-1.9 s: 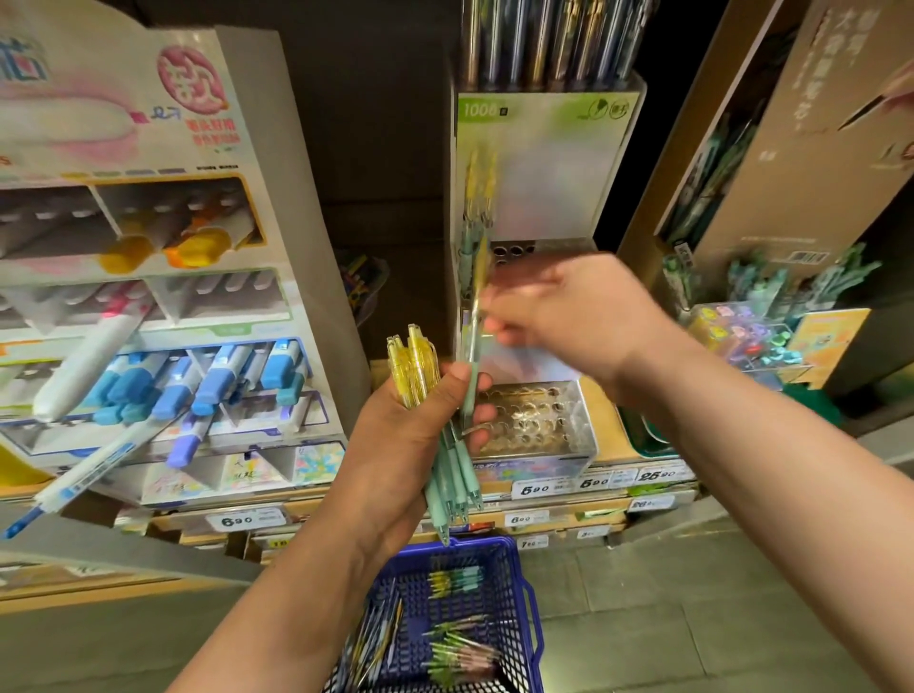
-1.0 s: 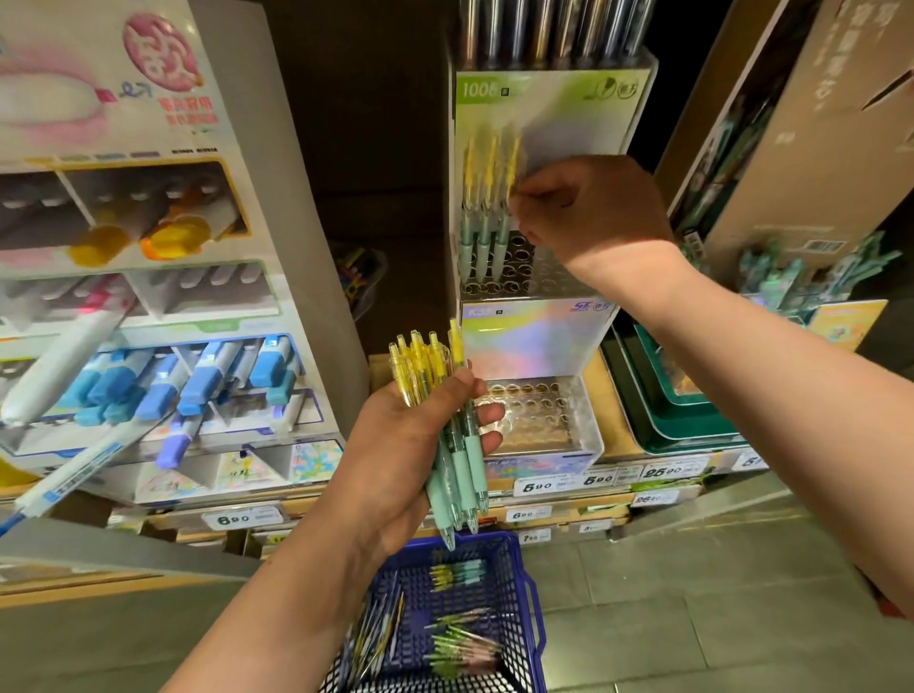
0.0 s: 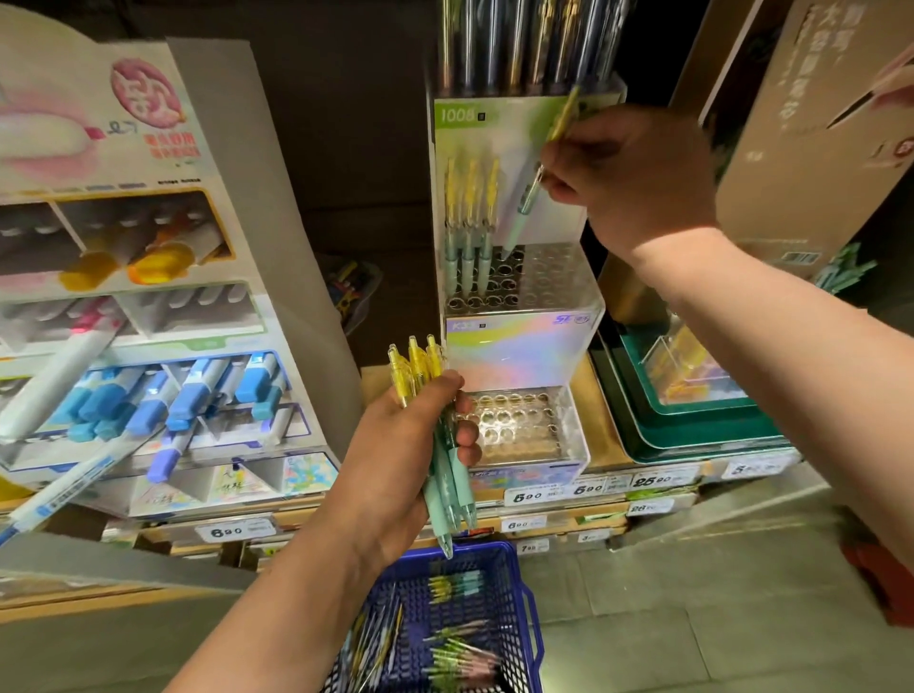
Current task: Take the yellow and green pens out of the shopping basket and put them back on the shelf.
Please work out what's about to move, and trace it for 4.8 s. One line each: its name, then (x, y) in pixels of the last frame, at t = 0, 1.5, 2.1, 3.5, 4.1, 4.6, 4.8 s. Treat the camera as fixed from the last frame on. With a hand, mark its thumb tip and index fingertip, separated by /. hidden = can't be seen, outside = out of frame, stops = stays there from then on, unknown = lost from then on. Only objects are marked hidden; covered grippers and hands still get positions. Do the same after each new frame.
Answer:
bunch of yellow and green pens: (437, 440) (438, 431) (435, 433) (430, 422) (430, 413) (436, 423) (433, 424)
yellow and green pen: (540, 174) (491, 233) (491, 233) (491, 233) (491, 233) hidden hidden
yellow and green pen: hidden (481, 183) (449, 243) stops
yellow and green pen: hidden hidden (451, 412) (478, 224) (469, 240) stops
yellow and green pen: hidden hidden hidden (440, 396) (445, 375) (480, 289) (525, 194)
left hand: (462, 374)/(462, 385) (448, 369)/(465, 373) (442, 372)/(462, 377) (434, 354)/(449, 363) (434, 338)/(463, 342) (438, 347)/(471, 360) (445, 350)/(459, 360)
right hand: (546, 150)/(547, 145) (492, 151)/(490, 150) (454, 216)/(458, 216) (492, 194)/(488, 188) (447, 314)/(447, 314) (497, 246)/(498, 247) (547, 151)/(546, 153)

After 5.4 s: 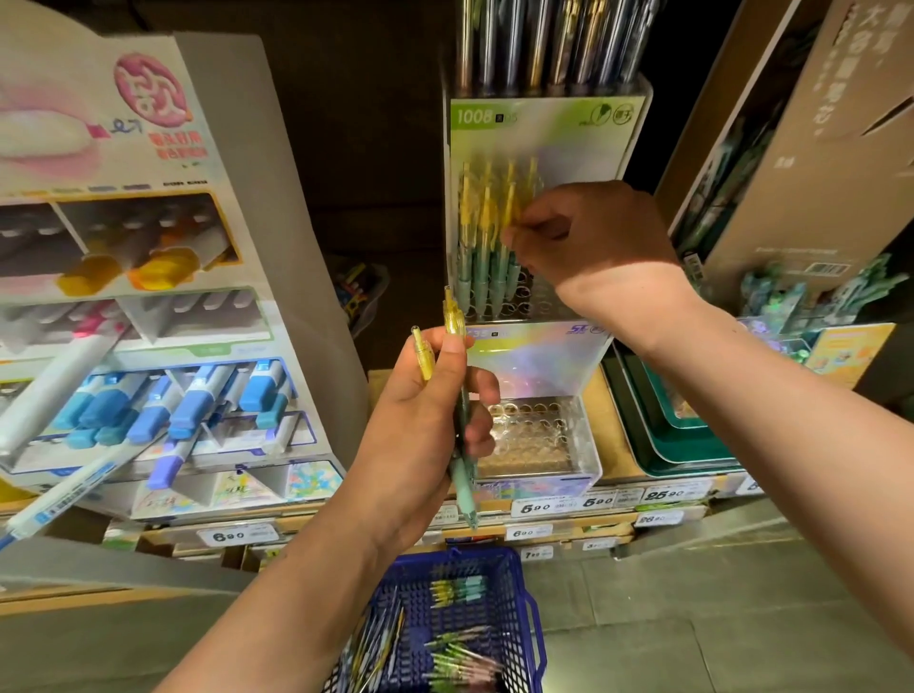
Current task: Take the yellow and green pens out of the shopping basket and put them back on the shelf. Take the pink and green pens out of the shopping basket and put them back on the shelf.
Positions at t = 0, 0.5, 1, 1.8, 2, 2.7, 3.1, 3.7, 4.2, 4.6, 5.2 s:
bunch of yellow and green pens: (450, 426) (466, 398) (461, 417) (475, 354) (475, 349) (465, 253) (466, 257) (470, 280) hidden hidden hidden
yellow and green pen: (458, 379) (483, 340) (560, 183) (528, 237) (528, 237) hidden hidden hidden hidden hidden hidden
left hand: (458, 333)/(475, 342) (478, 328)/(492, 326) (485, 365)/(458, 359) (472, 332)/(490, 323) (471, 324)/(482, 321) (444, 367)/(451, 361) (444, 367)/(457, 366) (426, 471)/(444, 472) (422, 644)/(421, 641) (418, 637)/(416, 629) (413, 634)/(411, 620)
right hand: (505, 224)/(513, 230) (478, 288)/(475, 297) (581, 153)/(579, 127) (485, 299)/(484, 305) (481, 294)/(481, 290) (472, 222)/(476, 216) (464, 252)/(478, 245) (509, 446)/(493, 441) (455, 641)/(449, 634) (450, 644)/(448, 633) (455, 600)/(448, 592)

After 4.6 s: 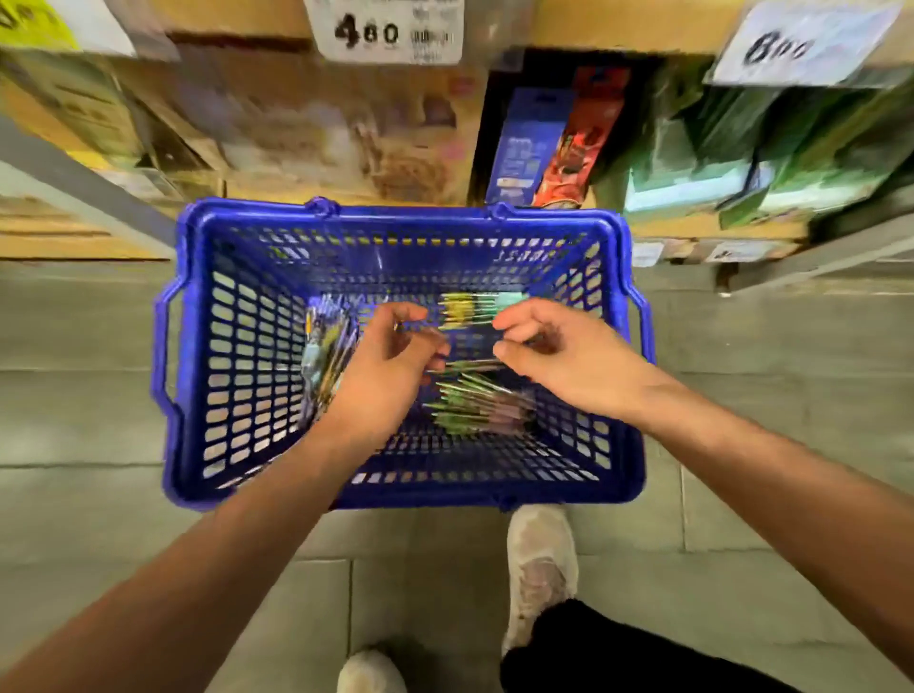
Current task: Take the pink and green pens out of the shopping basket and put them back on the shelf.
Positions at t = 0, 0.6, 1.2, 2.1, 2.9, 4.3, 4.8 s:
bundle of yellow and green pens: (480, 309) (480, 309) (480, 309) (389, 348) (370, 351) stops
left hand: (428, 335)/(425, 321) (414, 352)/(412, 336) (403, 352)/(402, 347) (390, 340)/(395, 326) (384, 338)/(389, 334) (384, 331)/(397, 350) (384, 331)/(397, 350)
right hand: (493, 350)/(490, 332) (480, 321)/(469, 312) (483, 330)/(465, 317) (387, 328)/(383, 330) (467, 316)/(451, 314) (491, 325)/(472, 320) (491, 314)/(475, 302)

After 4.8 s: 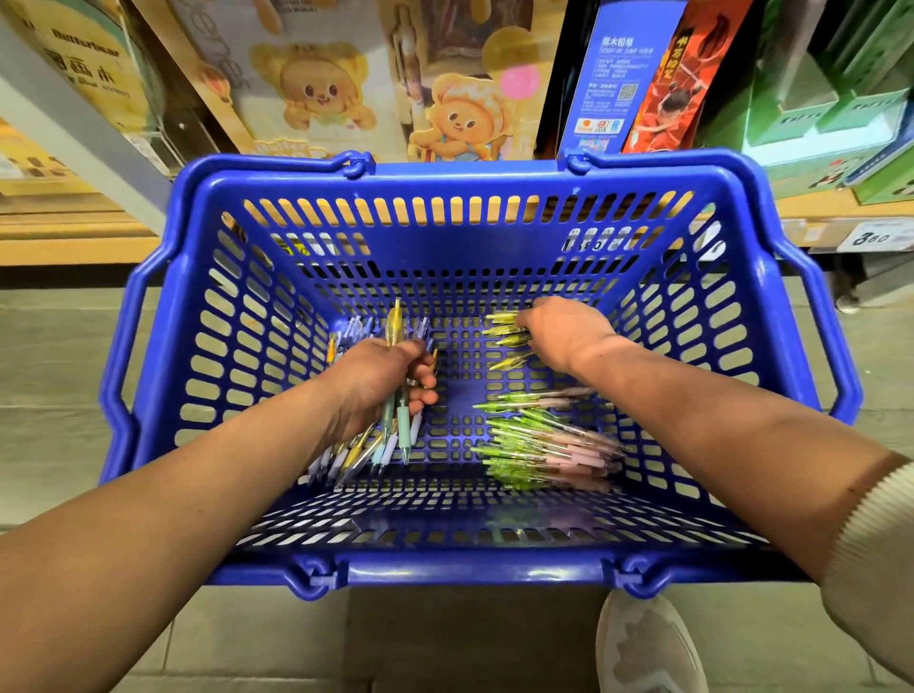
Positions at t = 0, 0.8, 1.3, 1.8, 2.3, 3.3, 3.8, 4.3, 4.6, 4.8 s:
bundle of yellow and green pens: (397, 383) (399, 382) (398, 380) (404, 363) (393, 364) (379, 357) (374, 365) (377, 367) (377, 361) (369, 359)
left hand: (419, 341)/(435, 365) (420, 343)/(435, 367) (414, 343)/(432, 361) (411, 320)/(435, 330) (406, 312)/(426, 342) (396, 313)/(408, 325) (389, 316)/(400, 331) (404, 336)/(394, 341) (392, 322)/(397, 333) (376, 310)/(388, 332)
right hand: (548, 334)/(527, 322) (558, 349)/(523, 341) (541, 347)/(526, 347) (419, 329)/(420, 330) (396, 353)/(396, 337) (478, 339)/(471, 332) (392, 336)/(392, 335) (549, 338)/(521, 330) (436, 341)/(441, 321) (378, 338)/(389, 327)

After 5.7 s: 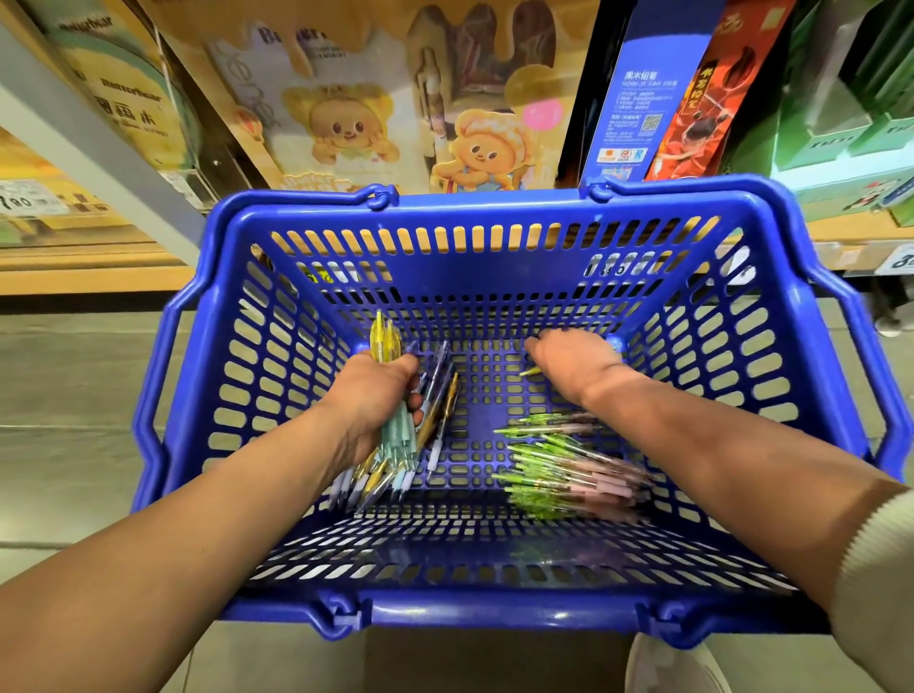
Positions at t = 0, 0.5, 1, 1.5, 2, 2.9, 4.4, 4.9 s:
bundle of yellow and green pens: (393, 394) (414, 384) hidden hidden hidden hidden hidden hidden
yellow and green pen: (557, 360) (481, 397) hidden hidden hidden hidden hidden hidden
left hand: (418, 360)/(412, 366) (444, 343)/(445, 347) unknown
right hand: (572, 359)/(536, 344) (454, 370)/(459, 378) unknown

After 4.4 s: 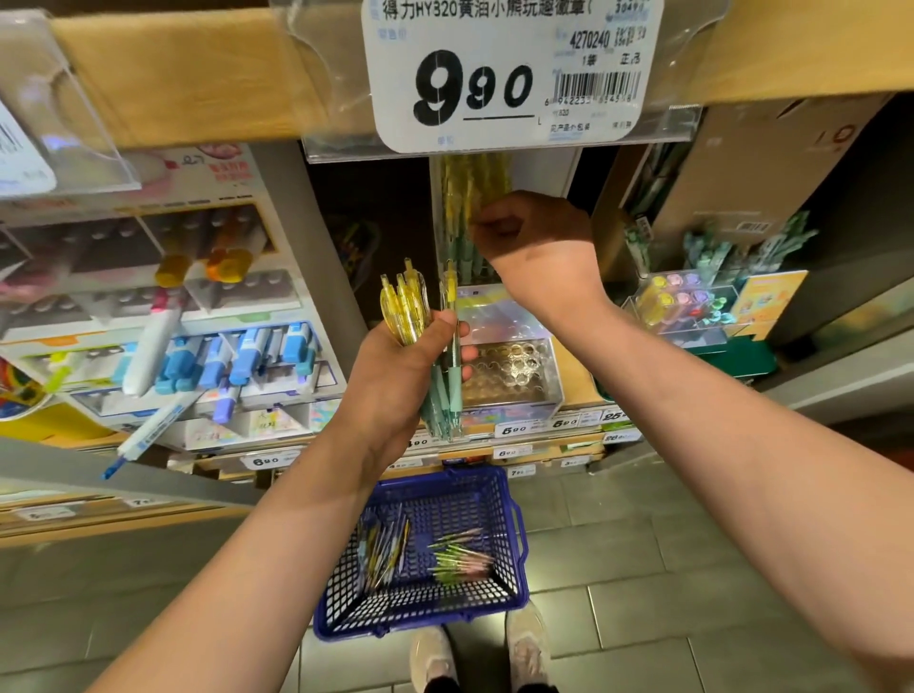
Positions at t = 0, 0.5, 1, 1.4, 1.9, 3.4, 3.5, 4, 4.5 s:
bundle of yellow and green pens: (426, 354) (431, 353) (432, 370) (433, 371) (437, 365) (461, 372) (460, 372) (471, 376) (469, 378)
yellow and green pen: (453, 346) (463, 346) (508, 217) (496, 217) (484, 229) stops
yellow and green pen: hidden hidden hidden hidden (452, 349) (502, 227) stops
yellow and green pen: hidden hidden hidden hidden hidden hidden hidden (480, 376) (499, 385)
left hand: (449, 317)/(457, 321) (461, 322)/(475, 325) (455, 322)/(453, 339) (453, 331)/(458, 338) (456, 323)/(466, 325) (484, 333)/(487, 329) (481, 331)/(486, 325) (494, 333)/(509, 327) (493, 339)/(511, 323)
right hand: (477, 228)/(478, 228) (461, 284)/(459, 300) (557, 176)/(550, 188) (532, 155)/(540, 151) (493, 214)/(500, 210) (502, 212)/(504, 220) (505, 219)/(507, 228) (473, 321)/(474, 334) (476, 325)/(477, 341)

